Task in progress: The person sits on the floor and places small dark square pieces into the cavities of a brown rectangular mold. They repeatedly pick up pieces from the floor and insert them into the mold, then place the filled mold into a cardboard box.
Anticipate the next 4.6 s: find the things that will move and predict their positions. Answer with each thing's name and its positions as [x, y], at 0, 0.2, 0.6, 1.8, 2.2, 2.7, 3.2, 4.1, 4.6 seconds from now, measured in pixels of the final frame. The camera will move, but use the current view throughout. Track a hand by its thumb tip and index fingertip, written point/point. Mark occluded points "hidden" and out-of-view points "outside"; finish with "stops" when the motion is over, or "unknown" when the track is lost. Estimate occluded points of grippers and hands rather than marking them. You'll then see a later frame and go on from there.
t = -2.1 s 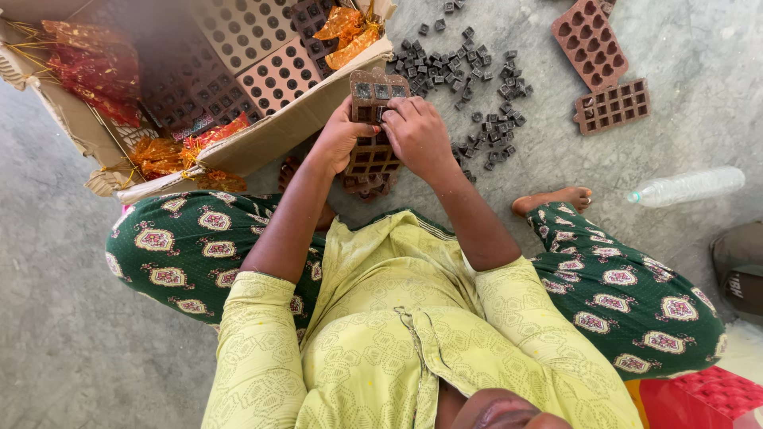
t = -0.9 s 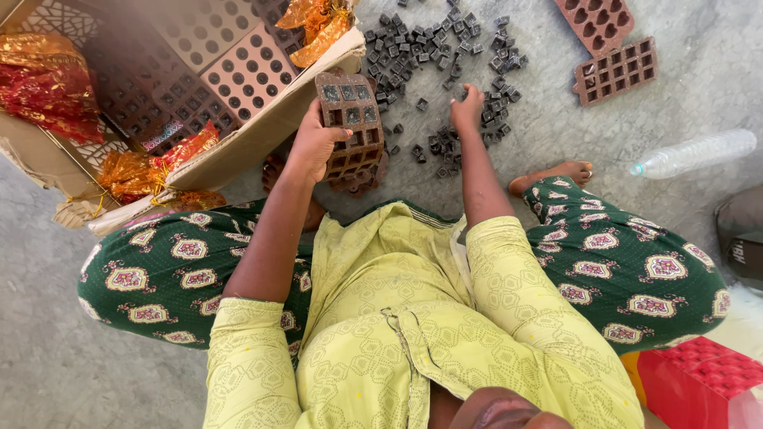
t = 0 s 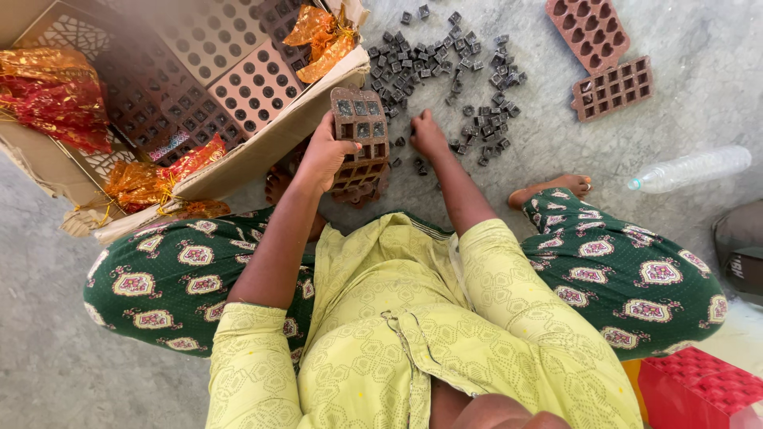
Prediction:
brown square-cavity mold: [361, 141] [366, 138] [376, 137] [372, 146] [366, 139] [365, 136] [359, 136] [370, 137] [372, 135]
small dark square piece: [415, 122] [417, 114] [385, 132] [381, 135] [351, 133] [347, 133] [342, 126] [352, 132] [357, 131]
left hand: [359, 146]/[347, 107] [363, 146]/[353, 103] [371, 156]/[368, 108] [369, 157]/[369, 110] [332, 109]/[362, 107] [330, 106]/[356, 102] [322, 105]/[348, 97] [364, 146]/[354, 107] [367, 145]/[356, 107]
right hand: [411, 139]/[412, 124] [398, 124]/[405, 115] [384, 149]/[385, 125] [385, 146]/[377, 126] [377, 164]/[368, 150] [360, 169]/[344, 136] [351, 182]/[351, 153] [450, 103]/[465, 77] [413, 116]/[414, 104]

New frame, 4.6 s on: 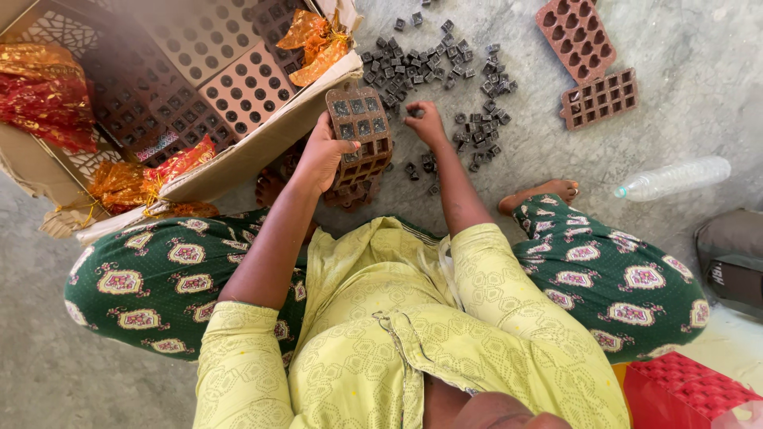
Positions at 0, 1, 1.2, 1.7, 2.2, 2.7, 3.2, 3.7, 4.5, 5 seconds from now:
small dark square piece: [415, 112] [368, 147] [367, 146] [364, 146] [365, 140] [369, 138] [366, 140] [366, 146] [364, 149] [368, 152]
small dark square piece: hidden hidden hidden hidden hidden [419, 126] [389, 130] [387, 138] [385, 141] [384, 146]
left hand: [357, 146]/[346, 108] [348, 128]/[343, 104] [349, 130]/[344, 103] [349, 135]/[339, 101] [345, 134]/[333, 93] [347, 134]/[342, 97] [343, 135]/[338, 95] [341, 141]/[338, 94] [342, 144]/[339, 102] [347, 147]/[345, 106]
right hand: [403, 118]/[404, 106] [375, 158]/[365, 140] [377, 159]/[365, 147] [377, 164]/[361, 151] [377, 162]/[362, 140] [406, 132]/[410, 104] [393, 142]/[380, 124] [390, 149]/[382, 120] [382, 140]/[381, 110] [395, 131]/[387, 106]

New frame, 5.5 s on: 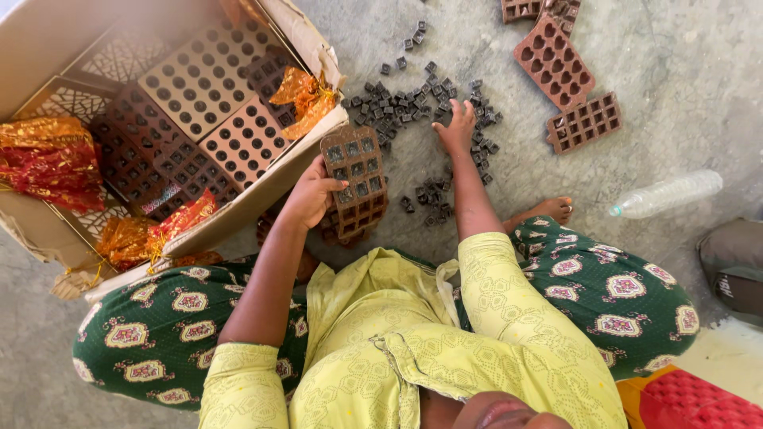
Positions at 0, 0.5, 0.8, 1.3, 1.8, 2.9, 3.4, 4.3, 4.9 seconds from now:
brown square-cavity mold: [356, 178] [360, 179] [360, 175] [361, 169] [358, 164] [347, 161] [350, 170] stops
small dark square piece: [356, 169] [361, 169] [360, 164] [360, 153] [352, 145] [343, 146] [348, 151] [345, 149] [350, 154]
small dark square piece: [360, 188] [365, 189] [366, 185] [366, 173] [363, 166] [354, 166] [358, 172] stops
small dark square piece: [376, 184] [378, 184] [380, 180] [382, 168] [377, 160] [368, 159] [373, 165] [372, 163] [376, 169]
small dark square piece: hidden hidden hidden [442, 129] [401, 157] [350, 203] stops
small dark square piece: hidden hidden hidden [442, 144] hidden hidden hidden [366, 204] [366, 204]
left hand: [345, 183]/[345, 151] [348, 184]/[349, 152] [349, 177]/[348, 143] [345, 168]/[346, 140] [337, 157]/[338, 134] [325, 154]/[324, 129] [329, 158]/[329, 135] stops
right hand: [431, 123]/[452, 95] [416, 152]/[418, 133] [416, 149]/[421, 138] [456, 127]/[436, 120] [403, 169]/[394, 154] [369, 218]/[357, 192] [378, 205]/[360, 180] [374, 210]/[375, 197] [378, 213]/[369, 202]

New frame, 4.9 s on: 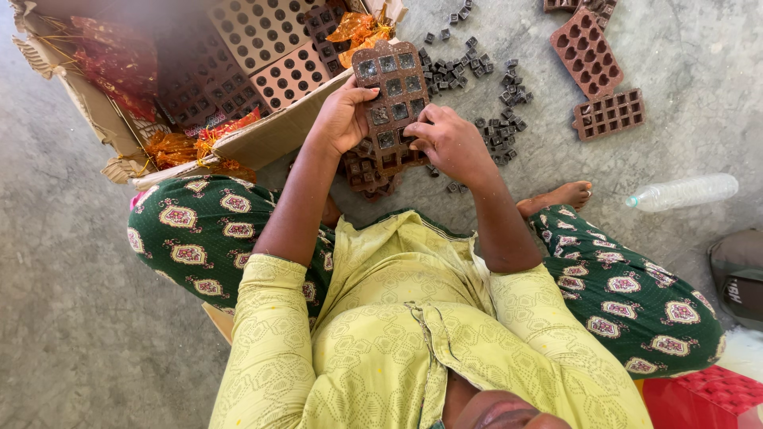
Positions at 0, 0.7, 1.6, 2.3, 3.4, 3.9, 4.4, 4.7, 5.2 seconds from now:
brown square-cavity mold: [395, 105] [393, 105] [396, 112] [380, 99] [370, 83] [368, 74] [368, 76] [368, 79] [372, 82]
small dark square piece: [395, 87] [391, 85] [397, 89] [379, 75] [364, 60] [359, 53] [364, 58] stops
small dark square piece: [401, 111] [396, 110] [401, 114] [387, 100] [376, 85] stops
small dark square piece: [417, 106] [415, 104] [419, 110] [404, 94] [395, 74] stops
small dark square piece: [385, 141] [382, 138] [385, 143] [374, 131] [366, 119] stops
small dark square piece: [407, 135] [402, 133] [405, 138] [393, 124] [387, 109] stops
small dark square piece: hidden [434, 122] [422, 134] [411, 117] [405, 98] stops
small dark square piece: hidden [459, 122] [442, 128] [442, 125] hidden [419, 109] [414, 114] stops
left hand: [375, 89]/[378, 68] [372, 90]/[372, 64] [377, 91]/[379, 69] [357, 82]/[358, 61] [344, 71]/[345, 50] [340, 67]/[338, 47] [344, 70]/[343, 49] [340, 71]/[342, 52] [349, 73]/[350, 51]
right hand: [416, 146]/[410, 133] [441, 129]/[427, 110] [427, 137]/[425, 128] [430, 139]/[427, 115] [434, 106]/[436, 108] [424, 114]/[425, 97] [413, 115]/[421, 109] [414, 117]/[420, 108] [416, 112]/[423, 101]

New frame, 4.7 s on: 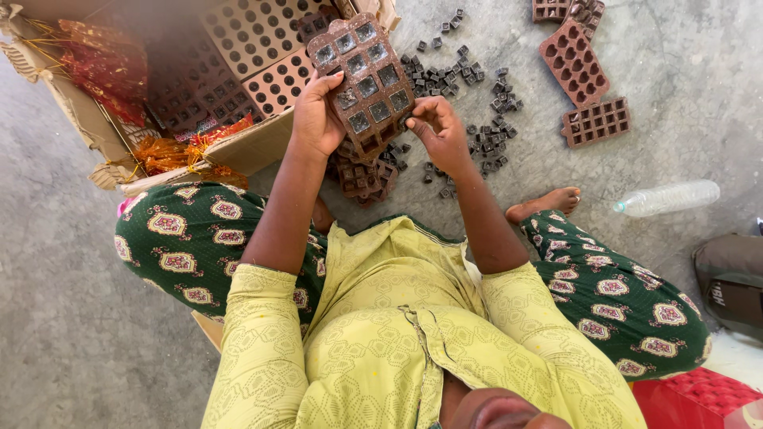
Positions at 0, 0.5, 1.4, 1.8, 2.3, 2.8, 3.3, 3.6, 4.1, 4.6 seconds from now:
brown square-cavity mold: [364, 85] [367, 87] [374, 98] [380, 104] [381, 111] [393, 126] [392, 131] [392, 132] [389, 127] [386, 127]
small dark square piece: [358, 64] [358, 65] [370, 78] [377, 84] [379, 92] hidden hidden hidden hidden hidden
small dark square piece: [368, 87] [368, 87] [378, 103] [385, 109] [384, 114] hidden hidden hidden hidden hidden
small dark square piece: [389, 76] [389, 76] [398, 95] [404, 103] [403, 110] hidden hidden hidden hidden hidden
small dark square piece: [359, 123] [361, 120] [365, 133] [372, 140] [370, 144] hidden hidden hidden hidden hidden
small dark square piece: [380, 112] [380, 110] [385, 126] [391, 132] [391, 138] hidden hidden hidden hidden hidden
small dark square piece: [399, 101] [398, 99] [404, 118] [409, 126] hidden hidden hidden hidden hidden hidden
left hand: [335, 76]/[337, 57] [344, 78]/[345, 56] [356, 83]/[353, 62] [376, 100]/[364, 73] [380, 118]/[363, 77] [391, 136]/[386, 88] [384, 136]/[392, 94] [378, 107]/[392, 95] [375, 100]/[387, 97] [373, 101]/[384, 103]
right hand: [409, 122]/[415, 113] [411, 117]/[418, 107] [398, 125]/[399, 112] [392, 131]/[394, 109] [404, 125]/[424, 90] [369, 146]/[385, 89] [367, 147]/[381, 97] [370, 148]/[387, 93] [373, 140]/[391, 91] [371, 141]/[390, 92]

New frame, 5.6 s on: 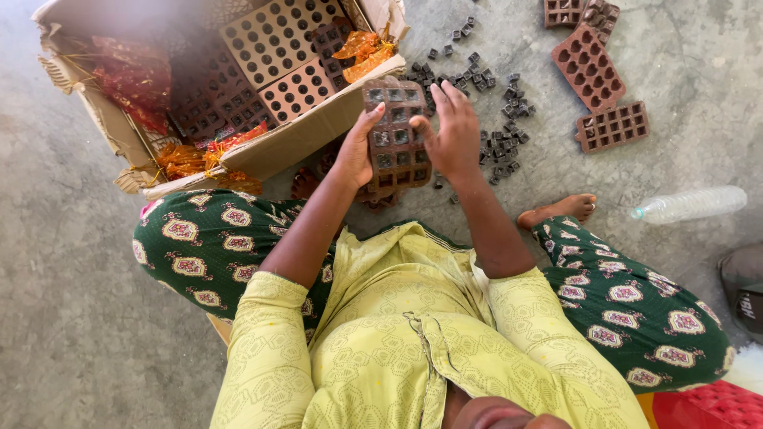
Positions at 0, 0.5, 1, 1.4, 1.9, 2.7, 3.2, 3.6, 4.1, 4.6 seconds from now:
brown square-cavity mold: [397, 136] [385, 127] [397, 129] [398, 127] [400, 126] [402, 137] [392, 129] [391, 120] [386, 100] [376, 95]
small dark square piece: [401, 114] [381, 104] [397, 110] [399, 109] [400, 113] hidden hidden hidden [373, 77] [362, 70]
small dark square piece: hidden [361, 110] [377, 112] [380, 112] hidden hidden hidden hidden [355, 87] hidden
small dark square piece: [401, 137] [387, 124] [402, 131] hidden hidden hidden hidden hidden [385, 99] [377, 89]
small dark square piece: hidden [406, 119] [419, 128] [420, 129] hidden hidden hidden hidden [402, 88] [392, 75]
small dark square piece: [383, 161] [375, 152] [385, 158] [387, 157] hidden hidden hidden hidden [378, 129] [377, 119]
small dark square piece: [403, 158] [393, 146] [404, 154] [405, 153] hidden hidden hidden hidden [396, 119] [393, 107]
small dark square piece: [421, 156] [411, 141] [421, 151] [421, 149] hidden hidden hidden hidden [413, 110] [409, 95]
bunch of small dark square pieces: hidden hidden hidden hidden hidden hidden [486, 125] [491, 77] [454, 93] [402, 135]
left hand: [380, 106]/[392, 102] [384, 127]/[373, 97] [397, 133]/[386, 102] [399, 133]/[388, 100] [401, 135]/[388, 102] [402, 141]/[393, 104] [392, 132]/[383, 98] [388, 118]/[379, 89] [370, 97]/[363, 76] [361, 89]/[353, 75]
right hand: [416, 123]/[436, 87] [535, 106]/[544, 110] [499, 140]/[523, 125] [469, 115]/[482, 80] [448, 104]/[455, 61] [435, 184]/[429, 161] [483, 122]/[489, 111] [495, 76]/[499, 63] [448, 101]/[453, 79] [391, 145]/[394, 128]

